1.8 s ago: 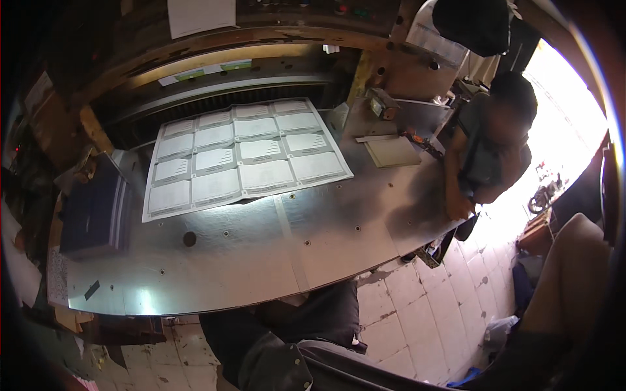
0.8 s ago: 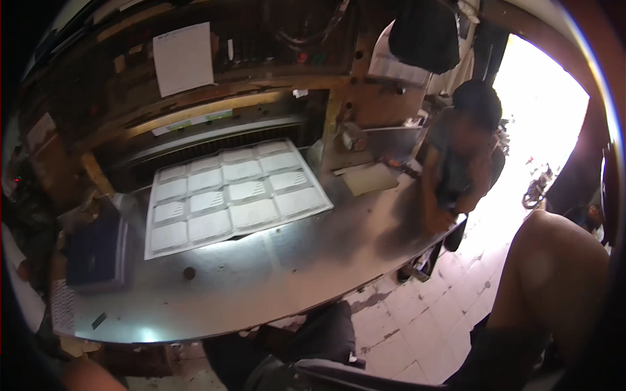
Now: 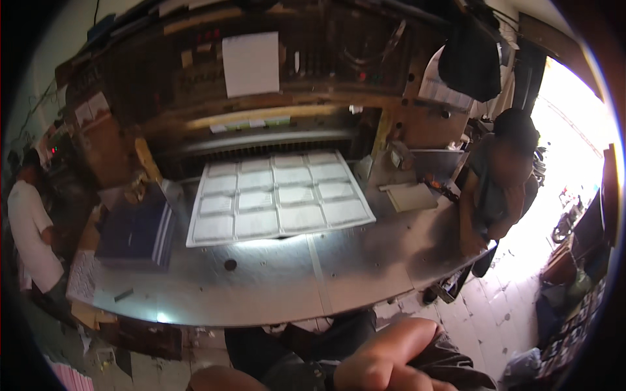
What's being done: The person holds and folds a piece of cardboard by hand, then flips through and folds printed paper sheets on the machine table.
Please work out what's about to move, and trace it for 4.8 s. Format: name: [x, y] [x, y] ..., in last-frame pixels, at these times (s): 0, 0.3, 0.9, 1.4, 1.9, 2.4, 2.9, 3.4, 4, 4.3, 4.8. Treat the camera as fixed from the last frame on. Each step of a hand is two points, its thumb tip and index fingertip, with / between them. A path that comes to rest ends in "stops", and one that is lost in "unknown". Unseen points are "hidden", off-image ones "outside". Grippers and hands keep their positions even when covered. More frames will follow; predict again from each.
grey-brown cardboard pieces: [411, 197] [411, 197] [411, 197] [411, 197] [411, 197] [422, 200] [427, 206] [404, 239] [275, 259] [286, 245] [315, 280]
narrow cardboard strip: [395, 187] [395, 187] [395, 187] [395, 187] [395, 187] [395, 187] [418, 193] [378, 237] [283, 258] [229, 265] [214, 280]
right hand: outside [392, 382]/[402, 297] [351, 293]/[362, 264] [333, 300]/[346, 275] [406, 215]/[414, 217] [417, 198]/[419, 207] [416, 217]/[417, 214] [406, 269]/[409, 261] [319, 269]/[316, 258] [327, 255]/[327, 242] [357, 266]/[359, 238]

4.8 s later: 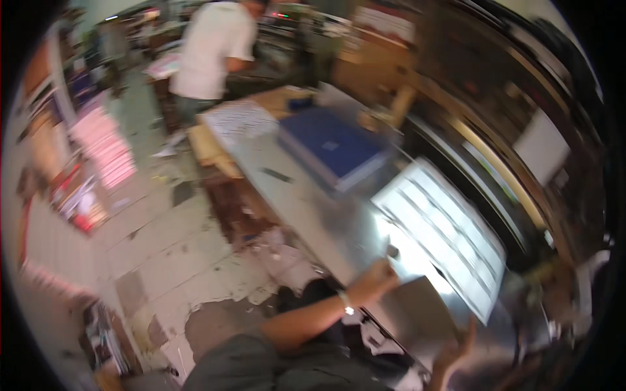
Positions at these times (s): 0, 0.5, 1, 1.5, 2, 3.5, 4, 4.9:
grey-brown cardboard pieces: [423, 315] [420, 320] [418, 314] [416, 312] [417, 315] [439, 323] [428, 320] [426, 331]
narrow cardboard strip: [383, 250] [397, 254] [388, 252] [384, 250] [393, 252] [400, 248] [410, 260] [410, 260]
left hand: [395, 280]/[392, 272] [391, 288]/[382, 277] [384, 279]/[375, 268] [381, 274]/[376, 261] [387, 276]/[379, 268] [374, 253]/[377, 247] [406, 277]/[408, 276] [396, 279]/[403, 281]
right hand: [450, 332]/[471, 316] [426, 338]/[447, 330] [421, 333]/[449, 325] [422, 329]/[452, 321] [421, 328]/[449, 319] [433, 344]/[444, 333] [422, 345]/[437, 329] [425, 363]/[425, 332]

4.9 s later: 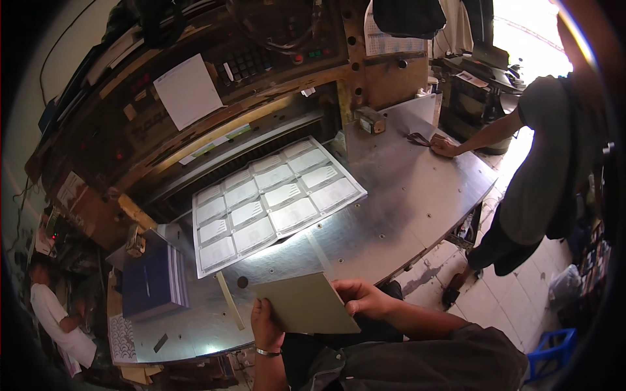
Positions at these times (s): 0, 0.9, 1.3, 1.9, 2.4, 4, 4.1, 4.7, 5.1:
grey-brown cardboard pieces: [306, 304] [299, 306] [296, 304] [308, 298] [303, 296] [314, 280] [313, 281] [315, 284] [320, 279]
left hand: [262, 296]/[270, 287] [254, 298]/[261, 290] [249, 310]/[251, 303] [277, 311]/[268, 307] [267, 304]/[264, 304] [304, 292]/[260, 267] [302, 292]/[262, 270] [300, 293]/[271, 281] [301, 295]/[265, 281]
right hand: [349, 308]/[320, 291] [346, 306]/[316, 283] [338, 283]/[321, 274] [345, 278]/[343, 254] [333, 280]/[334, 252] [350, 265]/[348, 252] [348, 266]/[347, 252] [350, 273]/[350, 255] [361, 257]/[352, 249]

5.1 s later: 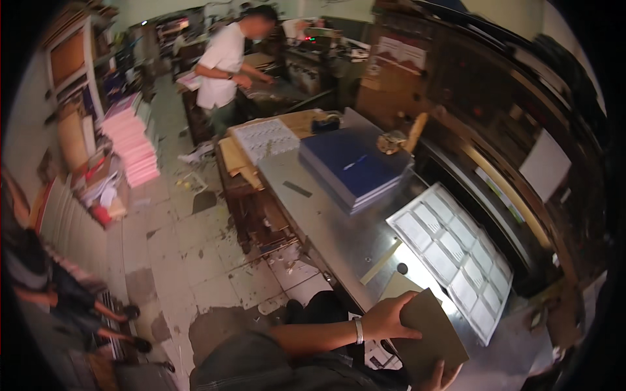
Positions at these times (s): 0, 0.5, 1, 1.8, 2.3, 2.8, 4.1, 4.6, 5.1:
grey-brown cardboard pieces: [428, 339] [426, 336] [428, 341] [463, 357] [457, 356] [478, 347] [481, 334] [479, 336] [471, 336]
single grey-brown cardboard sheet: [398, 289] [398, 289] [398, 289] [401, 314] [400, 324] [411, 316] [412, 320] stops
left hand: [418, 331]/[418, 293] [416, 330]/[419, 301] [420, 334]/[427, 305] [373, 345]/[391, 324] [373, 335]/[382, 329] [398, 315]/[397, 310] [395, 322]/[394, 317] stops
right hand: [449, 364]/[452, 354] [456, 359]/[460, 350] [449, 372]/[452, 359] [461, 382]/[470, 373] [457, 381]/[464, 373] [449, 374]/[457, 366] [459, 366]/[463, 363] [460, 368]/[463, 364] [455, 370]/[460, 364]

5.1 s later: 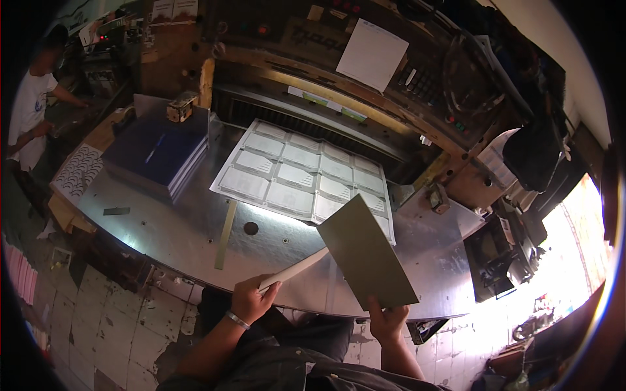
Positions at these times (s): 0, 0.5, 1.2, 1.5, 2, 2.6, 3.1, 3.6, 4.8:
grey-brown cardboard pieces: [367, 254] [327, 274] [361, 245] [402, 230] [385, 244] [306, 276] [367, 263] [357, 253] [292, 265]
single grey-brown cardboard sheet: [295, 269] [273, 281] [292, 271] [298, 266] [290, 266] [256, 277] [267, 246] [267, 249] [258, 271]
left hand: [279, 281]/[276, 278] [279, 281]/[277, 276] [280, 281]/[277, 279] [278, 282]/[275, 277] [274, 281]/[269, 278] [270, 281]/[266, 277] [251, 265]/[246, 253] [245, 264]/[243, 251] [255, 274]/[254, 266]
right hand: [375, 293]/[376, 286] [346, 309]/[348, 299] [373, 282]/[378, 276] [404, 270]/[409, 263] [398, 279]/[396, 271] [322, 313]/[317, 308] [361, 293]/[357, 292] [355, 288]/[360, 280] [324, 284]/[328, 268]

